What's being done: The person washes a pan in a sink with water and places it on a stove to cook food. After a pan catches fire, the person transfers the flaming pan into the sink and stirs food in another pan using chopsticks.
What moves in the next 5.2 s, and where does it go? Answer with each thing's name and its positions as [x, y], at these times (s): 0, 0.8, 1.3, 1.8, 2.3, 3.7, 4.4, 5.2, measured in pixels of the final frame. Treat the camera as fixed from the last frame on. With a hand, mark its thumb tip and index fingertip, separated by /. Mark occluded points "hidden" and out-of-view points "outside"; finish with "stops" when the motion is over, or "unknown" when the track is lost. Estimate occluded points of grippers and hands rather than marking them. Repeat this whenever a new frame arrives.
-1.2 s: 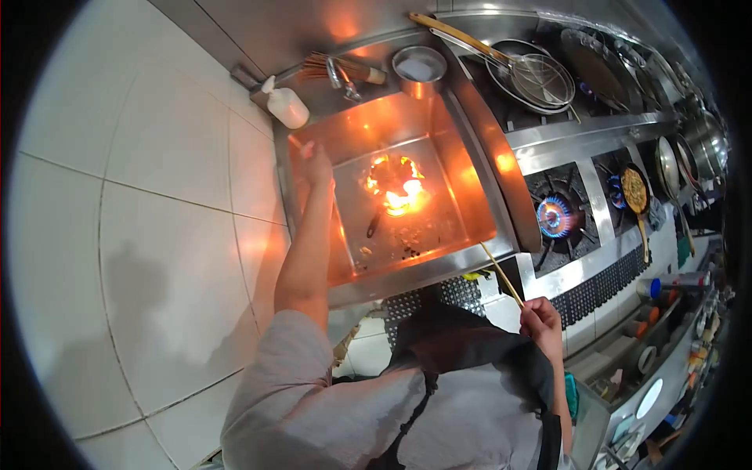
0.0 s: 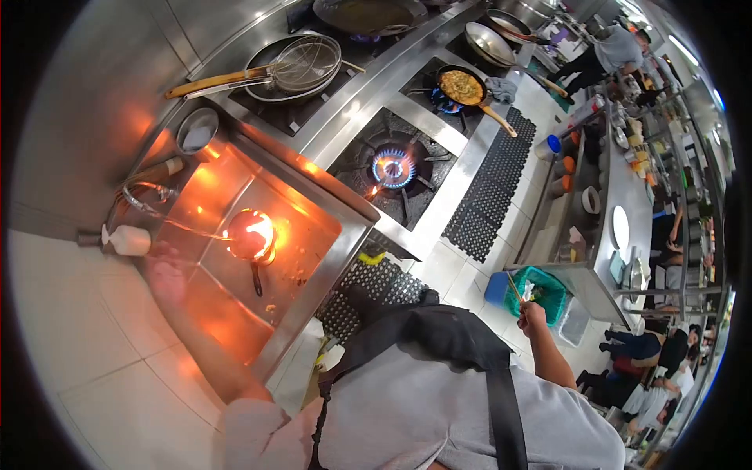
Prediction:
pair of wooden chopsticks: [516, 291] [502, 219] [461, 225] [447, 275] [479, 349] [480, 355] [511, 341] [496, 317]
wooden-handled frying pan with omelette: [462, 87] [462, 87] [462, 87] [462, 87] [464, 87] [403, 160] stops
left hand: [148, 261]/[156, 246] [399, 365]/[396, 365] [484, 222]/[483, 220] [461, 264]/[461, 262] [491, 333]/[490, 332] [486, 329]/[487, 327] [511, 325]/[514, 320] [503, 306]/[505, 307]
right hand: [522, 302]/[524, 307] [511, 228]/[505, 231] [488, 229]/[484, 235] [518, 126]/[512, 137] [504, 124]/[507, 124] [499, 173]/[500, 179] [500, 97]/[497, 90] [508, 95]/[504, 91]

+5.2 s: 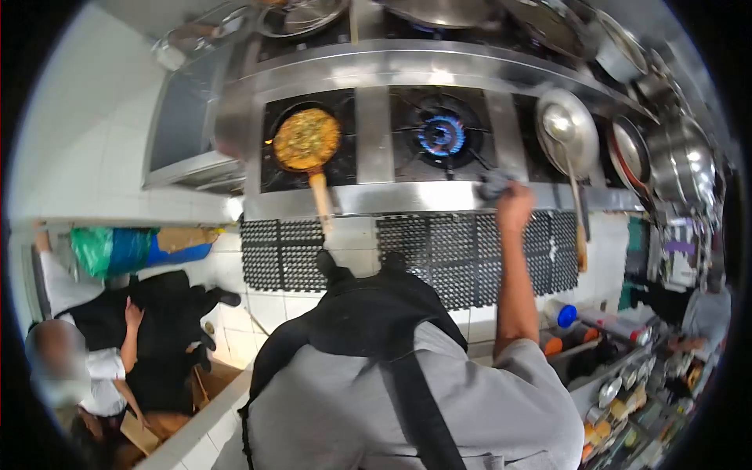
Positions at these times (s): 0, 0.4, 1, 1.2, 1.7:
pair of wooden chopsticks: [257, 324] [243, 274] [264, 235] [264, 232] [230, 202]
blue-grey cloth: [498, 184] [524, 186] stops
left hand: [268, 326]/[281, 335] [249, 264]/[275, 267] [270, 251]/[290, 244] [273, 258]/[287, 252] [232, 222]/[243, 222]
right hand: [509, 192]/[511, 184] [411, 202]/[413, 198] [285, 263]/[284, 271] [281, 263]/[282, 271] [262, 221]/[265, 224]

